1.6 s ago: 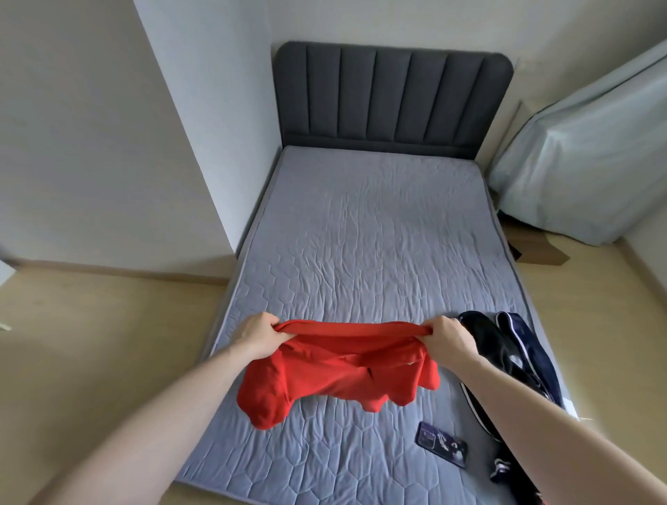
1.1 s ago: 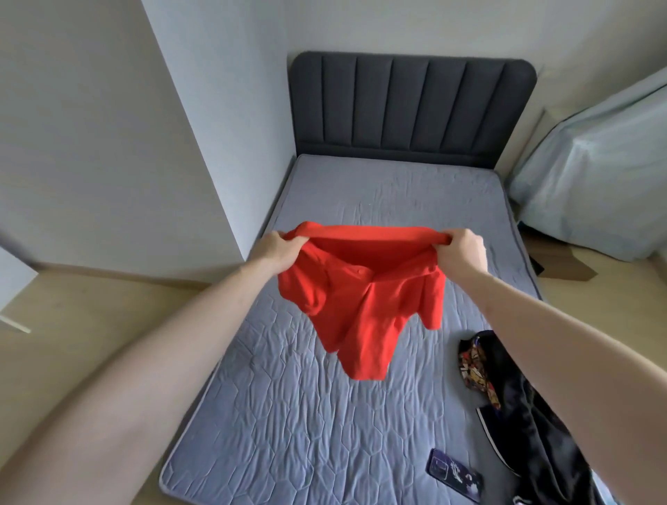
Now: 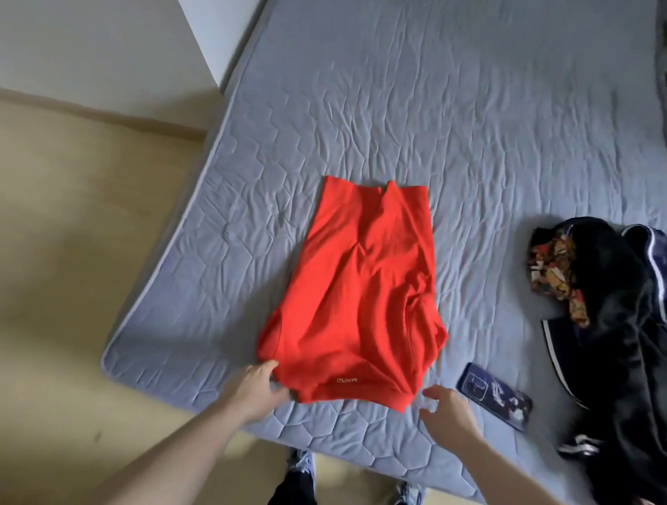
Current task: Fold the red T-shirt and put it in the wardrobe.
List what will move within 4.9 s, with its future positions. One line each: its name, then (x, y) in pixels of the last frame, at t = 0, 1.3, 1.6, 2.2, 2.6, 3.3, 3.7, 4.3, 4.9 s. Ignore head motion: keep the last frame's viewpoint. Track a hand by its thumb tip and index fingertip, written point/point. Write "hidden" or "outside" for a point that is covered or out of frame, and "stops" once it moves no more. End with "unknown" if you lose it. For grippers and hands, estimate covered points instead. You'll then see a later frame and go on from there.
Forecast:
red T-shirt: (360, 297) (369, 288) (367, 293) (367, 292) (371, 289) (420, 300) (419, 304) (403, 308) (410, 306)
left hand: (291, 382)/(278, 361) (284, 336)/(275, 349) (307, 368)/(297, 369) (273, 309)/(262, 318) (296, 292)/(289, 286) (473, 352)/(469, 346) (392, 294)/(395, 289) (402, 232)/(398, 228) (395, 220)/(390, 219)
right hand: (422, 409)/(422, 391) (397, 383)/(404, 364) (378, 388)/(376, 371) (297, 385)/(308, 355) (343, 368)/(340, 368) (427, 415)/(423, 417) (445, 367)/(448, 358) (428, 331)/(439, 342) (442, 327)/(442, 340)

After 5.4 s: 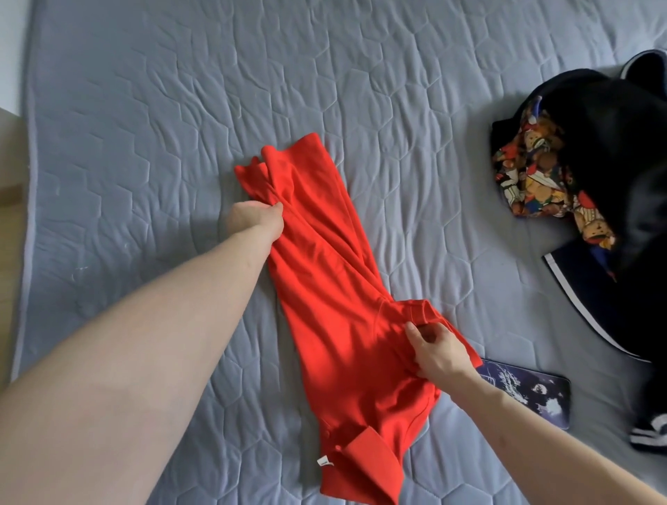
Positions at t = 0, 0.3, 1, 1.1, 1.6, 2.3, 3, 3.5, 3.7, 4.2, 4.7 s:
red T-shirt: (339, 312) (342, 315) (345, 314) (344, 308) (344, 312) (337, 305) (337, 331) (330, 330) (324, 316) (309, 247) (320, 245)
left hand: (279, 201)/(276, 214) (269, 176)/(268, 183) (315, 303)/(293, 275) (321, 358)/(296, 337) (348, 456)/(338, 462) (341, 467)/(335, 480) (327, 504)/(320, 498) (325, 463)/(325, 472) (306, 367)/(305, 377) (252, 175)/(260, 197) (307, 291)/(301, 306)
right hand: (403, 321)/(412, 337) (405, 323)/(412, 340) (424, 343)/(455, 318) (427, 354)/(463, 323) (405, 372)/(419, 375) (386, 435)/(393, 417) outside/(388, 423) (378, 450)/(373, 433) (356, 368)/(359, 363) (343, 165)/(351, 173) (344, 295)/(362, 297)

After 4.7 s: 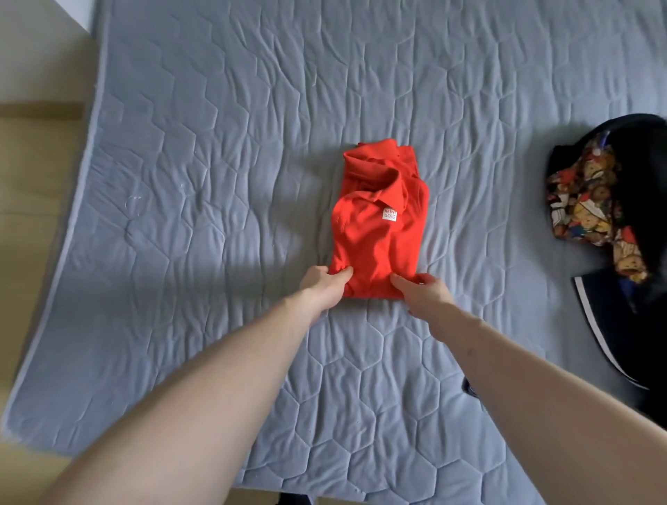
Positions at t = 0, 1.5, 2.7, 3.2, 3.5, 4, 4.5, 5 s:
red T-shirt: (379, 224) (328, 345) hidden hidden hidden hidden hidden hidden
left hand: (354, 264)/(342, 277) (294, 370)/(294, 374) outside unknown
right hand: (389, 275)/(401, 281) (348, 285)/(376, 244) outside unknown

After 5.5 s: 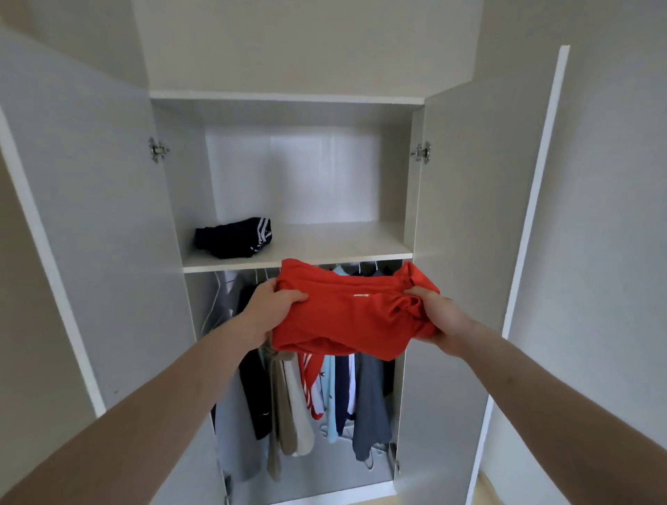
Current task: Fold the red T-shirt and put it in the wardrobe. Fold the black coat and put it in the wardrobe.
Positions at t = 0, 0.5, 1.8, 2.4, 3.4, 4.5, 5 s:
red T-shirt: (349, 310) (315, 242) (307, 234) (305, 232) (293, 229) hidden hidden
left hand: (308, 293)/(298, 284) (285, 236)/(284, 232) (295, 241)/(290, 233) (294, 242)/(286, 233) (311, 304)/(318, 283) unknown
right hand: (405, 294)/(399, 295) (355, 235)/(353, 237) (313, 237)/(320, 234) (312, 235)/(321, 231) (341, 303)/(352, 286) unknown

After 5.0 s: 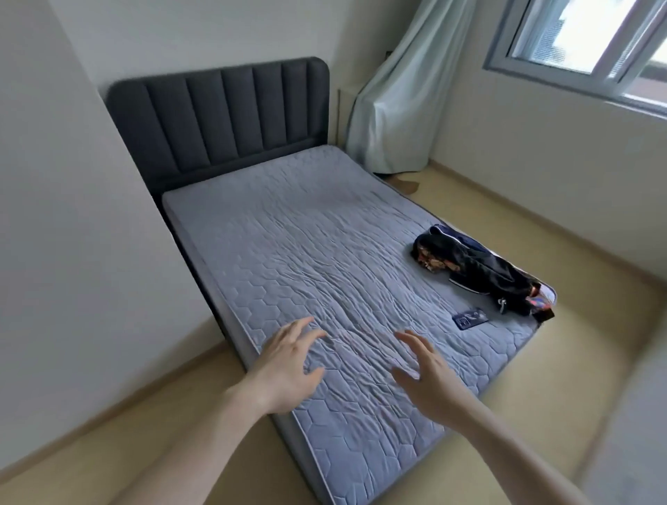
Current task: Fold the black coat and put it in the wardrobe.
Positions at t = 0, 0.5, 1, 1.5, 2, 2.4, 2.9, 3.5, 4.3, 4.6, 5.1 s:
black coat with colorful bear print: (474, 269) (474, 269) (474, 269) (474, 269) (478, 270) (472, 276) (493, 256) (477, 267) (459, 254) (460, 257) (432, 278)
left hand: (324, 364)/(325, 329) (482, 320)/(468, 296) (487, 293)/(472, 279) (519, 259)/(505, 251) (527, 263)/(514, 260) (517, 269)/(505, 267) (556, 232)/(526, 225) (532, 188)/(527, 202) (525, 240)/(497, 244) (462, 237)/(465, 241) (457, 251)/(456, 258)
right hand: (391, 366)/(391, 331) (532, 319)/(520, 297) (558, 290)/(547, 273) (572, 270)/(561, 261) (542, 278)/(547, 271) (525, 275)/(523, 276) (548, 198)/(546, 208) (561, 179)/(546, 187) (532, 164)/(535, 177) (534, 151)/(537, 159) (510, 183)/(514, 191)

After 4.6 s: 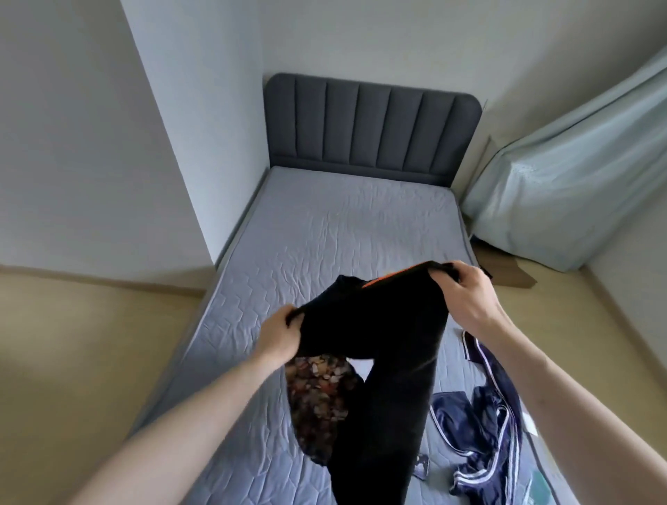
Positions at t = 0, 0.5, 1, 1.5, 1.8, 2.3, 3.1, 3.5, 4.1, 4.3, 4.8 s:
black coat with colorful bear print: (375, 359) (327, 354) (323, 323) (305, 207) (294, 239) (300, 352) (305, 378) (306, 374) (313, 374) (311, 375) (314, 368)
left hand: (300, 314)/(304, 322) (267, 320)/(241, 321) (233, 274)/(226, 275) (206, 128)/(199, 136) (198, 222)/(193, 221) (206, 397)/(207, 388) (208, 391)/(196, 389) (216, 398)/(203, 403) (224, 389)/(223, 388) (237, 378)/(237, 379) (259, 346)/(257, 346)
right hand: (434, 266)/(431, 280) (430, 301)/(433, 316) (400, 254)/(397, 263) (404, 147)/(402, 152) (377, 230)/(373, 225) (336, 396)/(332, 394) (292, 427)/(296, 411) (263, 471)/(281, 449) (287, 457)/(280, 452) (265, 464)/(276, 441) (295, 416)/(291, 413)

